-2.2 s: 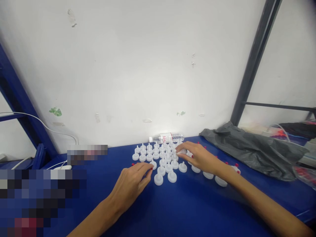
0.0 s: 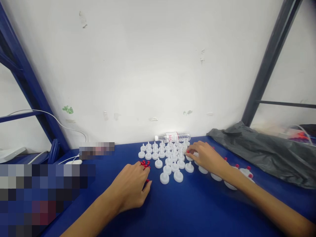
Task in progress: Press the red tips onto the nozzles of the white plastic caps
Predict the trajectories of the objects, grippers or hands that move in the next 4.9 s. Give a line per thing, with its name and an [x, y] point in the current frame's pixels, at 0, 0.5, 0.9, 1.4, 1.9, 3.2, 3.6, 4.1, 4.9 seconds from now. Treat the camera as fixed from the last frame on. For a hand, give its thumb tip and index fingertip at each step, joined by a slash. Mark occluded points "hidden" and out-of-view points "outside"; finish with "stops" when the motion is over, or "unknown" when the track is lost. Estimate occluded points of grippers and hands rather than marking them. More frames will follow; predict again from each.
white plastic nozzle cap: [191, 155] [193, 155] [195, 155] [198, 155] [198, 155] [198, 155] hidden hidden hidden
white plastic nozzle cap: [190, 168] [189, 168] [190, 164] [177, 171] [172, 181] [172, 181] [188, 149] [196, 144] [197, 144]
small red tip: [188, 151] [191, 151] [194, 151] [199, 150] [199, 150] [199, 150] hidden hidden hidden
small red tip: [148, 180] [153, 179] [157, 178] [163, 176] [165, 181] [166, 186] [182, 147] [194, 142] hidden
left hand: [149, 180]/[146, 180] [149, 179]/[146, 183] [151, 176]/[150, 183] [161, 179]/[166, 176] [164, 181]/[164, 182] [164, 183]/[163, 197] [154, 169]/[156, 167] [146, 167]/[147, 169] [146, 168]/[147, 171]
right hand: [187, 153]/[187, 155] [185, 165]/[186, 165] [188, 168]/[188, 162] [178, 177]/[171, 169] [174, 189]/[167, 179] [173, 199]/[169, 186] [187, 151]/[182, 148] [194, 143]/[193, 142] [198, 141]/[196, 142]

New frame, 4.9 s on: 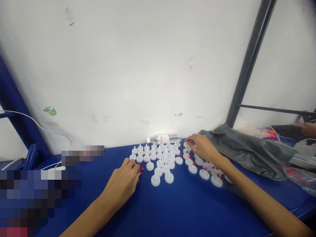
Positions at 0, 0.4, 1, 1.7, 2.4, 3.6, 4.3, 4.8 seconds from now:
white plastic nozzle cap: hidden hidden [181, 144] [182, 145] [162, 169] [165, 157] [177, 152] hidden
left hand: [137, 171]/[137, 175] [139, 171]/[138, 175] [140, 169]/[143, 171] [141, 170]/[144, 172] [147, 170]/[152, 168] [142, 168]/[145, 167] [140, 174]/[141, 176] [141, 173]/[144, 175]
right hand: [188, 142]/[186, 144] [185, 142]/[181, 142] [186, 143]/[181, 143] [182, 144]/[179, 145] [166, 173]/[161, 171] [168, 160]/[161, 154] [178, 149]/[175, 149] [178, 148]/[175, 152]

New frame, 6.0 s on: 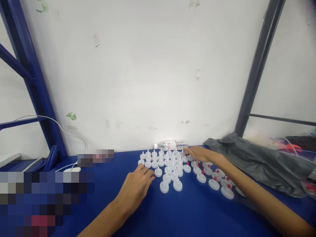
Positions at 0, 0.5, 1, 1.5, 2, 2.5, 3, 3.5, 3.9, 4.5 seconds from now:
white plastic nozzle cap: hidden [166, 172] [163, 177] [162, 183] [190, 149] [188, 153] hidden hidden hidden hidden
white plastic nozzle cap: hidden hidden hidden hidden hidden hidden [183, 152] [175, 162] [170, 176] [167, 175]
small red tip: hidden [155, 173] [156, 177] [175, 156] [187, 142] hidden hidden hidden hidden hidden
left hand: [152, 175]/[153, 178] [154, 173]/[158, 172] [157, 177]/[160, 175] [157, 181]/[156, 190] [148, 172]/[151, 171] [148, 174]/[152, 172] [151, 178]/[154, 181] [151, 173]/[157, 169] [157, 176]/[165, 172] [158, 176]/[163, 173]

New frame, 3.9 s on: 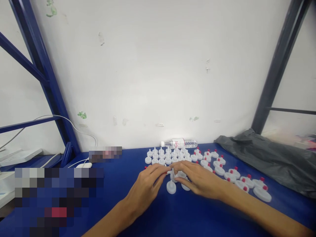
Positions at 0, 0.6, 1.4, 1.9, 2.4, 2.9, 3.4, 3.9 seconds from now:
white plastic nozzle cap: [178, 175] [175, 174] [195, 145] [194, 151] hidden hidden hidden hidden
white plastic nozzle cap: hidden hidden hidden hidden hidden [191, 155] [188, 152] [180, 179]
small red tip: hidden [166, 172] [188, 139] hidden hidden hidden hidden hidden
small red tip: hidden [163, 195] hidden hidden hidden hidden hidden [173, 178]
left hand: [165, 175]/[172, 171] [166, 174]/[171, 172] [167, 189]/[158, 197] [168, 192]/[161, 197] [166, 184]/[158, 186] [166, 180]/[163, 180] [164, 176]/[168, 172] [168, 183]/[174, 181]
right hand: [178, 180]/[174, 176] [181, 178]/[176, 179] [193, 149]/[184, 143] [192, 150]/[188, 147] [192, 149]/[186, 151] [190, 155]/[189, 157] [187, 154]/[185, 152] [176, 189]/[175, 178]

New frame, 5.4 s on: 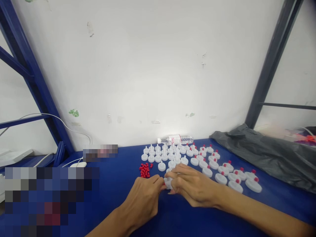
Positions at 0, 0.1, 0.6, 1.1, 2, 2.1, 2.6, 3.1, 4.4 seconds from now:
white plastic nozzle cap: [168, 182] [168, 182] [189, 153] [195, 174] [193, 174] stops
white plastic nozzle cap: [184, 161] [184, 161] [184, 161] [184, 161] [184, 159] [181, 152] [173, 173] [173, 173] [169, 184]
small red tip: hidden hidden [183, 153] [197, 169] [193, 169] stops
left hand: [161, 185]/[161, 195] [162, 183]/[161, 192] [152, 173]/[152, 172] [151, 174]/[151, 176] [156, 172]/[157, 173] [156, 171]/[157, 173] [164, 176]/[167, 173] [164, 176]/[168, 172] [184, 202]/[183, 186]
right hand: [175, 187]/[173, 190] [173, 185]/[169, 187] [183, 157]/[183, 156] [195, 176]/[196, 174] [184, 156]/[184, 157] [184, 153]/[183, 153] [173, 180]/[173, 169] [172, 184]/[175, 172] [176, 189]/[170, 190]

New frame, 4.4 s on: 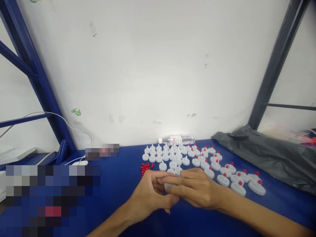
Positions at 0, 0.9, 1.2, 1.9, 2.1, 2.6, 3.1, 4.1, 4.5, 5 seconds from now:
white plastic nozzle cap: [170, 185] [185, 163] [186, 165] [186, 168] stops
white plastic nozzle cap: hidden hidden hidden [185, 151] [185, 151] [185, 150] [175, 175] [169, 180] [171, 176] [171, 182]
left hand: [185, 204]/[184, 187] [150, 173]/[150, 174] [149, 176]/[150, 176] [154, 173]/[154, 175] [154, 173]/[155, 174] [158, 174]/[160, 172] [164, 179]/[169, 177] [165, 180]/[164, 196] [167, 173]/[165, 190] [169, 178]/[165, 198]
right hand: [177, 190]/[170, 191] [183, 159]/[185, 161] [185, 161]/[187, 163] [187, 151]/[185, 152] [186, 150]/[186, 153] [186, 151]/[186, 151] [171, 183]/[169, 172] [169, 192]/[167, 185] [169, 185]/[164, 172] [172, 187]/[163, 178]

